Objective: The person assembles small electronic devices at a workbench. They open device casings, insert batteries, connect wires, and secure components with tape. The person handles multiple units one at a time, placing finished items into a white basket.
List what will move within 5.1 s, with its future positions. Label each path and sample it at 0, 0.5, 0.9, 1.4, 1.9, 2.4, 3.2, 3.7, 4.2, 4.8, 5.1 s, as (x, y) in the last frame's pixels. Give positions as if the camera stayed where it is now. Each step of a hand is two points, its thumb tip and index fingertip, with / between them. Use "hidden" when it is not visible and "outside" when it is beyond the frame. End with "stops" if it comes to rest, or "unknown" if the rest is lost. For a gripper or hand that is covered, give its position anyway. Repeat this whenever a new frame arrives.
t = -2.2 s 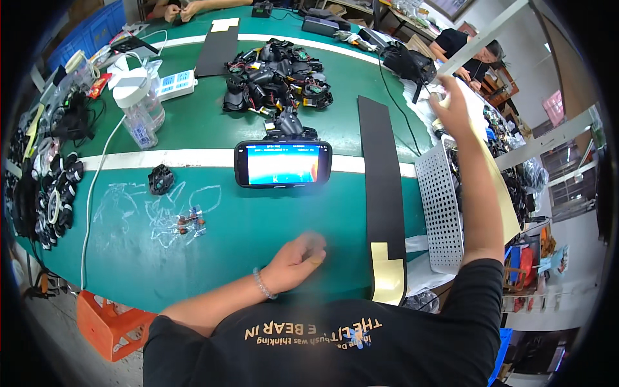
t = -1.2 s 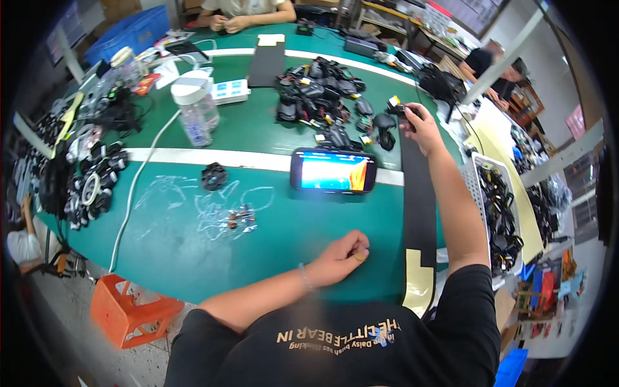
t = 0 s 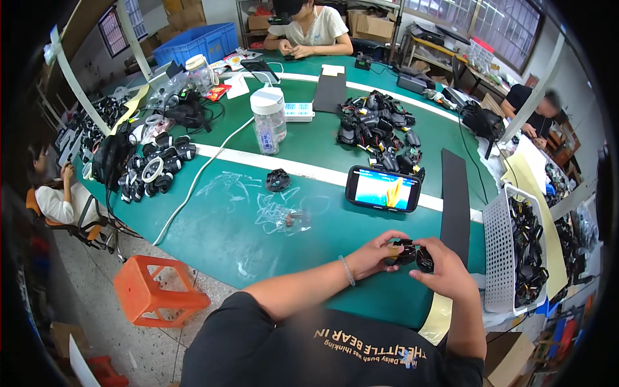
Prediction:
black device casing with wired cover and battery: (412, 254) (407, 250) (413, 254) (415, 256) (409, 240) (404, 243) (403, 244) (400, 245) (397, 250) stops
left hand: (401, 246)/(408, 239) (389, 242)/(398, 231) (395, 248)/(397, 234) (403, 263)/(409, 251) (400, 244)/(406, 241) (395, 247)/(392, 247) (395, 245)/(391, 244) (394, 248)/(391, 245) stops
right hand: (414, 274)/(420, 243) (421, 265)/(423, 246) (432, 265)/(429, 250) (420, 252)/(412, 237) (412, 241)/(410, 234) (410, 243)/(415, 238) (407, 246)/(415, 241) (402, 249)/(411, 248) (402, 255)/(408, 254) (404, 251)/(406, 230) (400, 251)/(399, 235)

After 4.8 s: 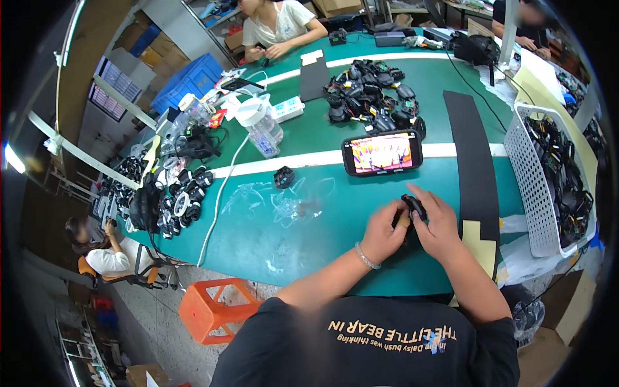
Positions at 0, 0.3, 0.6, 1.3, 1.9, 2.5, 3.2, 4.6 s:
black device casing with wired cover and battery: (413, 210) (413, 213) (417, 212) (414, 217) (402, 215) (402, 229) (408, 226) (380, 209)
left hand: (405, 213)/(405, 210) (406, 210)/(405, 207) (408, 214)/(407, 212) (405, 216)/(405, 215) (403, 216)/(402, 213) (404, 216)/(400, 216) (408, 215)/(407, 217) (382, 203)/(375, 198)
right hand: (419, 211)/(412, 188) (417, 212)/(409, 195) (416, 218)/(412, 202) (418, 214)/(414, 202) (408, 215)/(408, 205) (410, 220)/(410, 212) (415, 215)/(412, 211) (387, 210)/(384, 207)

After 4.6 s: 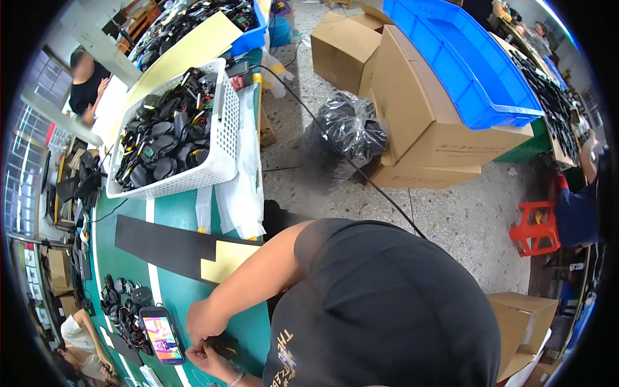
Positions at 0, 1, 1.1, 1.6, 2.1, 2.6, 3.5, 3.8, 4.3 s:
black device casing with wired cover and battery: (209, 343) (211, 338) (209, 338) (211, 340) (212, 340) (212, 336) (200, 333) (199, 335) (198, 338)
left hand: (204, 341)/(200, 347) (201, 338)/(202, 345) (201, 338)/(201, 347) (203, 340)/(201, 348) (202, 344)/(198, 347) (204, 339)/(198, 344) (198, 340)/(196, 329) stops
right hand: (208, 338)/(206, 339) (208, 330)/(203, 331) (207, 329)/(202, 331) (205, 334)/(203, 336) (206, 331)/(204, 333) (207, 331)/(204, 337) (200, 336)/(191, 332) (202, 336)/(192, 335) (194, 338)/(192, 334)

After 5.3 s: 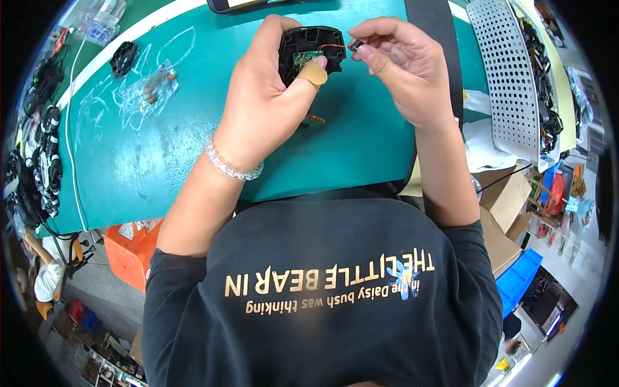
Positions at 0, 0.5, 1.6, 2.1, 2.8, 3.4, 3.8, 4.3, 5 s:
black device casing with wired cover and battery: (311, 54) (312, 56) (319, 64) (321, 64) (341, 87) (333, 82) (335, 85) (344, 90) (341, 81)
left hand: (327, 63)/(308, 40) (315, 67)/(301, 42) (323, 78)/(320, 58) (319, 80)/(322, 60) (325, 106)/(332, 87) (340, 95)/(338, 73) (341, 99)/(339, 78) (328, 103)/(339, 82) (346, 91)/(344, 73)
right hand: (360, 50)/(352, 36) (346, 62)/(345, 53) (342, 56)/(343, 46) (340, 54)/(343, 43) (353, 83)/(350, 75) (340, 71)/(345, 54) (337, 75)/(351, 64) (352, 93)/(359, 72) (343, 78)/(349, 59)

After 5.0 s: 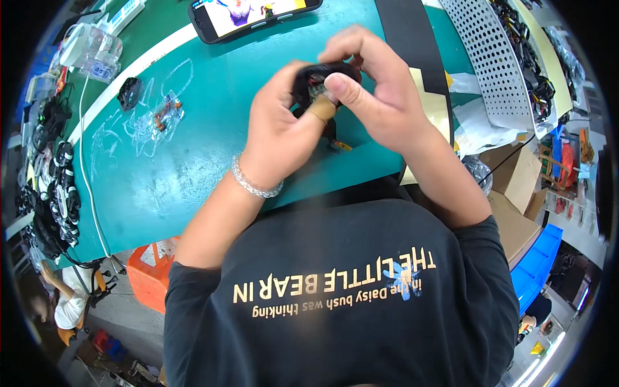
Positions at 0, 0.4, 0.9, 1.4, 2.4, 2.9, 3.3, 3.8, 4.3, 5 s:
black device casing with wired cover and battery: (325, 87) (279, 74) (295, 66) (324, 86) (322, 68) (270, 63) (291, 68) (330, 88) (338, 101) (279, 69)
left hand: (331, 95)/(328, 80) (279, 61)/(278, 49) (291, 61)/(292, 54) (299, 77)/(304, 66) (317, 70)/(316, 57) (258, 53)/(248, 41) (278, 61)/(276, 42) (324, 88)/(329, 69) (336, 109)/(342, 92) (279, 62)/(269, 49)
right hand: (323, 84)/(328, 67) (323, 90)/(301, 79) (347, 69)/(339, 58) (371, 48)/(358, 46) (336, 46)/(344, 20) (311, 105)/(310, 84) (308, 76)/(309, 50) (329, 35)/(303, 39) (338, 42)/(323, 46) (363, 60)/(342, 43)

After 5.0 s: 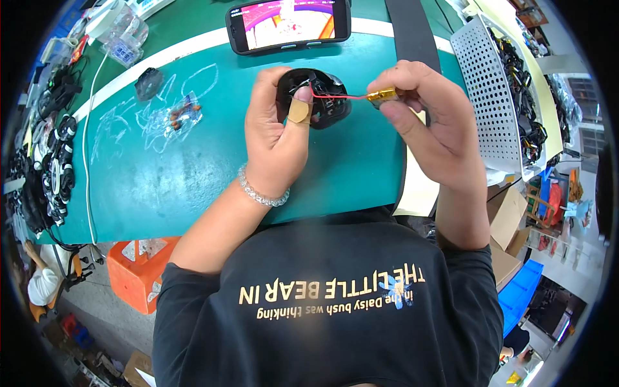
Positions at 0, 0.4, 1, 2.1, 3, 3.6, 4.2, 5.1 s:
black device casing with wired cover and battery: (311, 98) (323, 103) (325, 102) (312, 91) (313, 92) (324, 97) (335, 104) (333, 113)
left hand: (311, 90)/(303, 76) (323, 95)/(319, 88) (325, 96)/(317, 89) (310, 85)/(304, 83) (315, 88)/(305, 84) (322, 99)/(321, 89) (316, 95)/(328, 82) (324, 96)/(335, 80)
right hand: (387, 105)/(373, 87) (388, 72)/(367, 49) (368, 86)/(344, 73) (328, 70)/(329, 60) (328, 82)/(341, 81) (337, 94)/(341, 78) (347, 72)/(353, 76) (357, 132)/(356, 75)

